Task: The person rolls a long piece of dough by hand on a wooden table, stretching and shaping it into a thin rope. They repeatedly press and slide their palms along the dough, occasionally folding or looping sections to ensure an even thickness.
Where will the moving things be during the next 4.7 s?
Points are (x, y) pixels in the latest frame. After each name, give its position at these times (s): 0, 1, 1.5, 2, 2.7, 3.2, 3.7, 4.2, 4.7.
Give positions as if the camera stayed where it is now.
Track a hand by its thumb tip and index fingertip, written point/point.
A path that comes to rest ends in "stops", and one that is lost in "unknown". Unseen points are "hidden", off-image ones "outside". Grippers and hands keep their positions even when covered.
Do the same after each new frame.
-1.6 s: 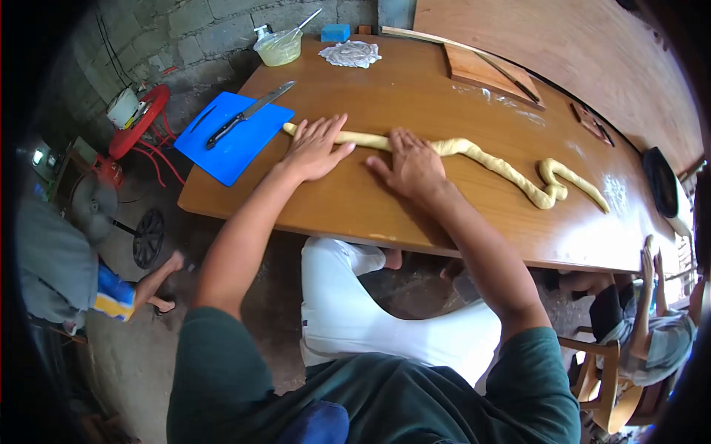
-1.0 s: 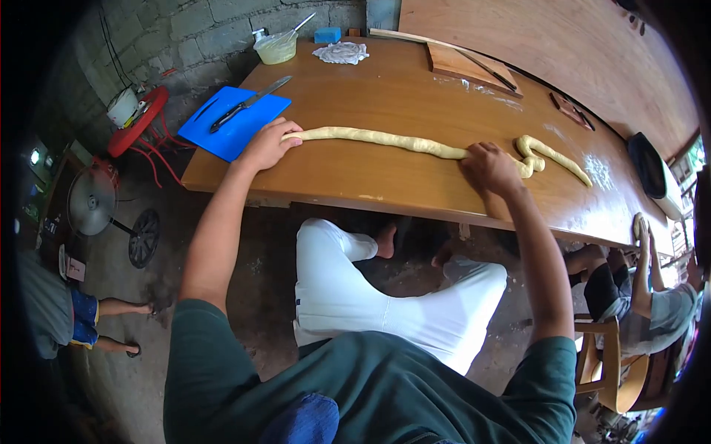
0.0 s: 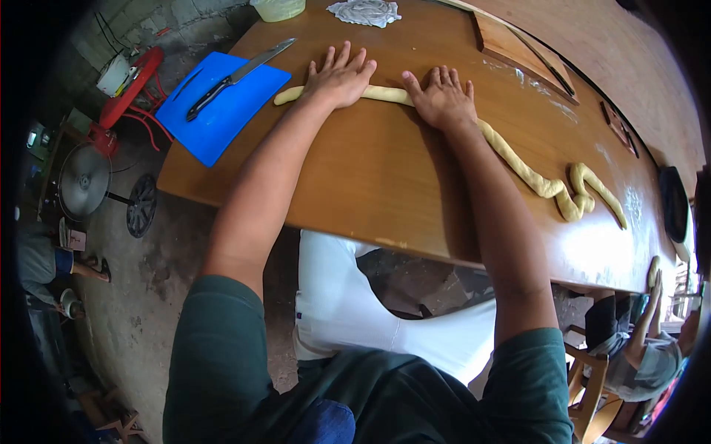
long yellow dough rope: (494, 140) (507, 166) (500, 176) (510, 186) (461, 101) (516, 134) (555, 206) (521, 179) (497, 180)
left hand: (374, 66)/(360, 51) (353, 130)/(350, 100) (281, 147)/(281, 136) (382, 179)/(381, 134) (372, 32)/(362, 16) (373, 76)/(359, 47) (322, 159)/(320, 142) (289, 162)/(289, 146) (340, 163)/(326, 125)
right hand: (405, 75)/(440, 67) (404, 168)/(428, 130) (505, 184)/(512, 170) (428, 192)/(445, 153) (443, 49)/(470, 49) (443, 71)/(461, 65) (473, 204)/(476, 171) (558, 186)/(562, 174) (353, 177)/(387, 129)

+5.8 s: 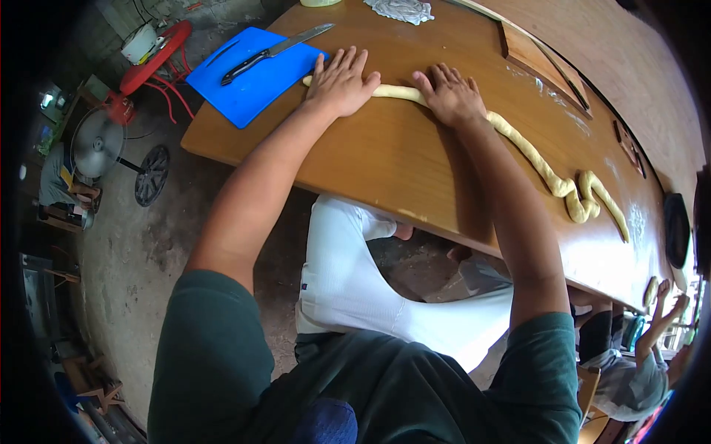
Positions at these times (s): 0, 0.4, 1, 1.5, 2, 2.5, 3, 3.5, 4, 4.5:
long yellow dough rope: (502, 125) (519, 163) (538, 150) (496, 99) (538, 154) (517, 169) (465, 161) (476, 152) (487, 112) (493, 120)
left hand: (373, 75)/(360, 48) (343, 135)/(333, 96) (478, 103)/(467, 74) (470, 47)/(461, 30) (465, 106)/(456, 76) (398, 124)/(394, 110) (294, 101)/(291, 98) (459, 163)/(456, 126) (439, 55)/(426, 41) (441, 74)/(434, 52)
right hand: (419, 75)/(438, 65) (443, 191)/(459, 147) (478, 90)/(495, 86) (491, 52)/(500, 60) (473, 120)/(491, 106) (524, 179)/(536, 170) (477, 182)/(493, 171) (472, 173)/(493, 148) (509, 84)/(517, 92) (513, 93)/(517, 100)

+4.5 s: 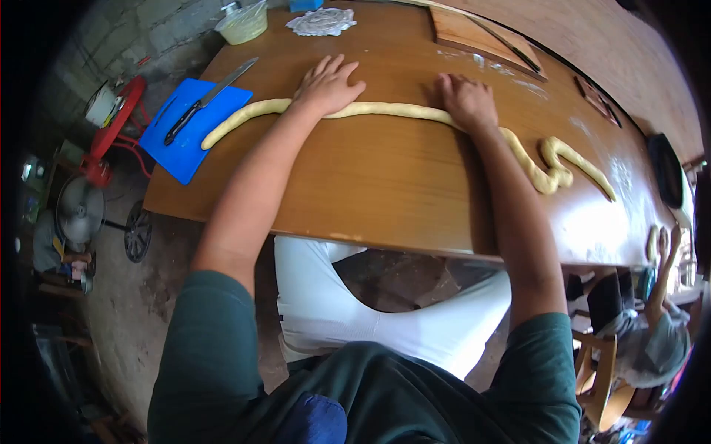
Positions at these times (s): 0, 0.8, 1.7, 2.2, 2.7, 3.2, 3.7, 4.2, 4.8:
long yellow dough rope: (428, 112) (451, 154) (473, 108) (402, 99) (446, 178) (365, 171) (354, 166) (362, 169) (367, 111)
left hand: (360, 80)/(351, 59) (294, 119)/(296, 109) (481, 78)/(467, 60) (475, 92)/(458, 65) (438, 180)/(433, 166) (340, 180)/(345, 168) (446, 195)/(445, 179) (443, 206)/(441, 162) (444, 74)/(427, 55)
right hand: (440, 77)/(451, 83) (506, 191)/(510, 183) (497, 88)/(510, 86) (495, 90)/(500, 89) (489, 202)/(497, 196) (507, 183)/(521, 158) (520, 192)/(528, 180) (447, 196)/(465, 163) (451, 72)/(475, 64)

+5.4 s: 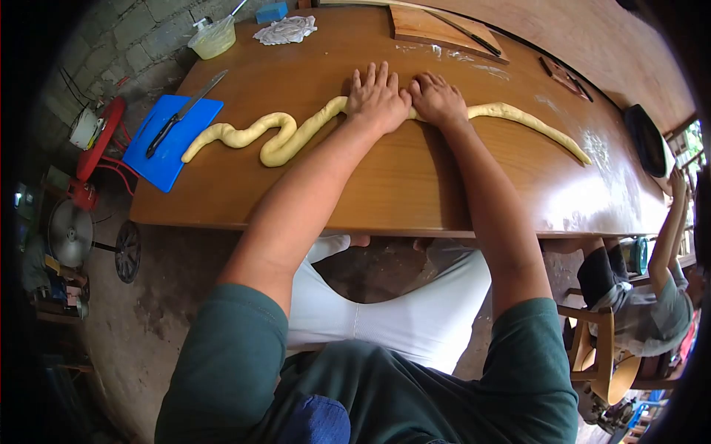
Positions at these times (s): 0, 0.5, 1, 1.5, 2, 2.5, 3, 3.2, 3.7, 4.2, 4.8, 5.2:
long yellow dough rope: (328, 112) (330, 133) (326, 138) (335, 136) (332, 125) (336, 123) (343, 105) (346, 105) (353, 92) (353, 98) (340, 109) (336, 114)
left hand: (401, 91)/(390, 70) (405, 172)/(402, 159) (391, 179)/(394, 164) (447, 182)/(435, 167) (431, 95)/(414, 90) (429, 80)/(413, 78) (376, 70)/(358, 75) (380, 65)/(368, 66) (442, 119)/(442, 101) (447, 123)/(433, 112) (448, 120)/(447, 104) (489, 117)/(465, 92)
right hand: (413, 85)/(421, 79) (445, 177)/(455, 154) (450, 192)/(467, 184) (505, 189)/(519, 171) (532, 153)/(543, 144) (529, 157)/(541, 168) (501, 135)/(514, 142) (505, 115)/(512, 127) (490, 147)/(503, 145) (479, 161)/(496, 157) (501, 146)/(509, 133) (479, 108)/(489, 95)

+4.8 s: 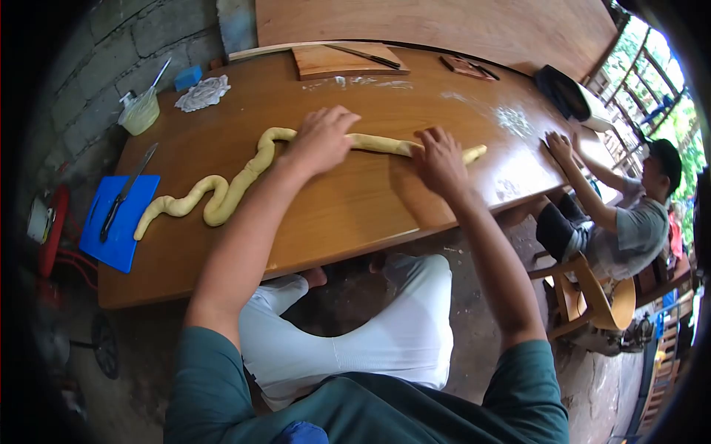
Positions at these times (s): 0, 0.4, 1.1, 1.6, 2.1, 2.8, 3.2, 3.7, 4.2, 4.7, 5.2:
long yellow dough rope: (262, 159) (262, 165) (262, 164) (268, 153) (263, 157) (265, 153) (267, 149) (268, 151) (244, 177) (266, 159) (272, 145)
left hand: (358, 141)/(354, 128) (396, 128)/(370, 112) (376, 73)/(365, 60) (379, 109)/(360, 93) (366, 165)/(355, 154) (349, 137)/(337, 131) (344, 97)/(335, 94) (343, 102)/(330, 103) (313, 146)/(309, 139) (420, 167)/(411, 153) (436, 158)/(425, 139)
right hand: (413, 149)/(418, 135) (388, 123)/(395, 108) (388, 71)/(396, 71) (388, 105)/(401, 95) (397, 171)/(403, 164) (427, 151)/(440, 139) (413, 120)/(433, 126) (412, 113)/(431, 122) (451, 180)/(458, 164) (474, 143)/(481, 130) (430, 154)/(432, 143)

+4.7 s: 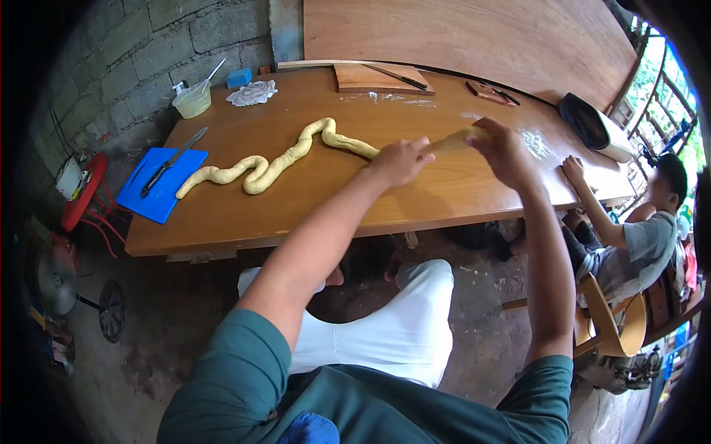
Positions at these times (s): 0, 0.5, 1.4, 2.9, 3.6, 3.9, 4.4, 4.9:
long yellow dough rope: (304, 142) (310, 138) (298, 145) (311, 134) (341, 98) (330, 119) (343, 122) (327, 122)
left hand: (430, 164)/(424, 154) (447, 162)/(440, 147) (439, 113)/(425, 108) (353, 168)/(348, 157) (344, 101)/(333, 98) (319, 120)/(309, 116) (317, 138)/(313, 118) (278, 179)/(272, 154)
right hand: (468, 138)/(476, 130) (443, 160)/(447, 152) (436, 117)/(442, 118) (566, 126)/(556, 132) (564, 90)/(558, 107) (502, 165)/(505, 164) (493, 180)/(507, 165) (406, 157)/(422, 133)

